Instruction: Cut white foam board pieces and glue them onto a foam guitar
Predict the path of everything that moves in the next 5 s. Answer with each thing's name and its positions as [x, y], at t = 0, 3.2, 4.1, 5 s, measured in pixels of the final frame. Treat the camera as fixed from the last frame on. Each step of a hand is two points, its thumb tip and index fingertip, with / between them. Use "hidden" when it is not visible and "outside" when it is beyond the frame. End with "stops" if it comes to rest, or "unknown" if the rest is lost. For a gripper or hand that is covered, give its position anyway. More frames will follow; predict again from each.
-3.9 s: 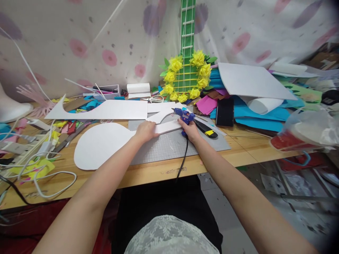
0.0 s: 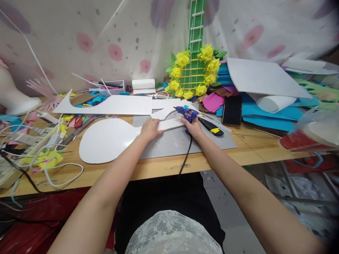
white foam guitar cutout: [118, 137] hidden [149, 135] [149, 135]
blue hot glue gun: [188, 114] [198, 111] [200, 109] [191, 109]
curved white foam scrap: [165, 111] [165, 111] [155, 40] [147, 103]
right hand: [182, 118]/[183, 115] [193, 113]/[194, 115] [193, 112]/[194, 114] [196, 116]/[200, 112]

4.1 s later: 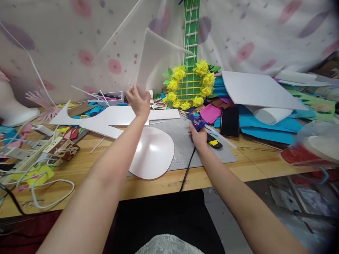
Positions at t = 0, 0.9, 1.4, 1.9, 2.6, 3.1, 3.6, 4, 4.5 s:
blue hot glue gun: [197, 123] [189, 122] [192, 117] [192, 118] [193, 121] stops
black and yellow utility knife: [213, 142] [213, 142] [213, 142] [213, 142] [217, 132] [181, 133] [150, 132] [143, 135] [149, 138]
curved white foam scrap: [151, 60] [144, 117] [144, 114] [149, 109] [144, 120] [149, 120] [151, 119] [146, 119] [147, 118]
left hand: [149, 94]/[138, 84] [144, 133]/[135, 127] [148, 129]/[138, 125] [152, 126]/[142, 121] [142, 135]/[139, 128] [143, 133]/[141, 134] [141, 136]/[140, 136] [138, 135]/[136, 137] [138, 135]/[136, 137]
right hand: [191, 124]/[192, 126] [194, 128]/[199, 124] [189, 121]/[192, 120] [189, 122]/[193, 120] [216, 135]/[217, 134] [180, 138]/[177, 131] [153, 135]/[148, 125] [147, 138]/[141, 129] [157, 143]/[148, 133]

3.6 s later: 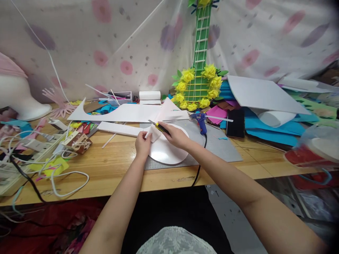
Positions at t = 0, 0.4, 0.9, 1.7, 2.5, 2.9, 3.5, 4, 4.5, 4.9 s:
white foam guitar cutout: [160, 145] [160, 145] [160, 145] [160, 145] [160, 145] [160, 145] [155, 136] [146, 104] [154, 113] [154, 113]
black and yellow utility knife: [162, 128] [155, 131] [160, 135] [178, 125] [176, 121] [187, 133] [187, 133] [187, 133] [187, 133] [183, 129]
curved white foam scrap: [162, 117] [157, 116] [158, 116] [149, 119] [165, 108] [158, 112] [178, 110] [185, 103] [154, 141] [147, 137]
small angular white foam piece: hidden hidden hidden hidden hidden [155, 138] [155, 135] [156, 112] hidden hidden
left hand: [151, 134]/[149, 133] [147, 132]/[145, 134] [147, 132]/[146, 134] [142, 130]/[140, 132] [152, 133]/[152, 133] [147, 132]/[151, 126] [137, 130]/[142, 118] [130, 107]/[129, 92] [147, 130]/[146, 123] [151, 141]/[150, 136]
right hand: [163, 132]/[158, 123] [157, 135]/[151, 126] [166, 140]/[157, 131] [180, 132]/[174, 123] [165, 121]/[167, 113] [167, 132]/[165, 126] [179, 136]/[183, 127] [178, 131]/[183, 122] [166, 145]/[164, 135] [184, 131]/[185, 125]

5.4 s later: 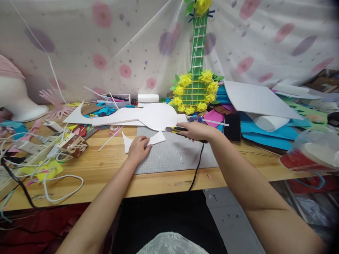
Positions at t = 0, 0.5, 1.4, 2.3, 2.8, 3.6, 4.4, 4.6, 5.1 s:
black and yellow utility knife: [180, 130] [161, 137] [175, 136] [170, 149] [170, 136] [172, 121] [153, 134] [156, 137] [172, 143]
small square white foam piece: hidden hidden hidden hidden [159, 136] hidden [172, 127] stops
left hand: [150, 145]/[150, 140] [151, 144]/[150, 140] [156, 141]/[151, 134] [149, 144]/[148, 144] [155, 146]/[150, 140] [154, 142]/[150, 137] [150, 147]/[146, 140] stops
right hand: [179, 134]/[178, 131] [164, 139]/[158, 137] [174, 138]/[170, 131] [172, 151]/[166, 144] [163, 134]/[167, 132] [168, 124]/[173, 118] [154, 136]/[149, 132] [158, 139]/[153, 133] [172, 146]/[168, 137]

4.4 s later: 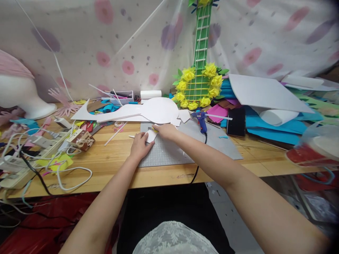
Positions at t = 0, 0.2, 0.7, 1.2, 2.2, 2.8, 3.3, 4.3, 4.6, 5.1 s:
black and yellow utility knife: [156, 129] [159, 131] [176, 138] [162, 132] [148, 132] [143, 130] [149, 136] [182, 127] [186, 123] [186, 123]
curved white foam scrap: [147, 137] [148, 137] [149, 136] [148, 136] [142, 131] [140, 132] [142, 132] [147, 133] [145, 134] [162, 139]
left hand: [154, 142]/[150, 135] [154, 142]/[150, 135] [153, 142]/[150, 134] [154, 142]/[148, 131] [145, 140]/[146, 139] [145, 139]/[145, 140] [145, 139]/[145, 140] [153, 141]/[149, 129] [156, 140]/[153, 133] [168, 133]/[165, 127]
right hand: [157, 131]/[153, 127] [161, 134]/[156, 129] [175, 141]/[171, 132] [155, 128]/[155, 126] [149, 137]/[145, 131] [144, 135]/[141, 129] [153, 138]/[148, 132] [179, 129]/[180, 116] [184, 128]/[186, 119] [183, 130]/[186, 119]

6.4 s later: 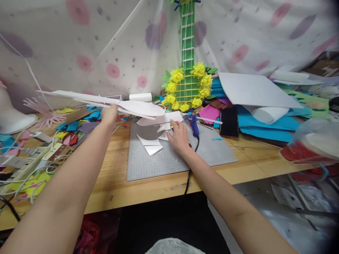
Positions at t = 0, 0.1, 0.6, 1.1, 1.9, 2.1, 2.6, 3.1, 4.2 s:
white foam guitar cutout: [133, 107] [133, 107] [125, 106] [120, 116] stops
long notched white foam board: [101, 104] [105, 104] [91, 101] [116, 68] [134, 121] [137, 129] [129, 148] [119, 153] [113, 152]
left hand: [119, 107]/[118, 108] [118, 107]/[117, 107] [111, 108]/[111, 109] [152, 145]/[147, 128] unknown
right hand: [168, 132]/[171, 120] [160, 128]/[159, 114] [152, 123]/[148, 111] [155, 110]/[153, 107] [158, 146]/[154, 131] [176, 136]/[178, 126] [176, 134]/[179, 126] [183, 139]/[181, 134] [178, 135]/[180, 128]

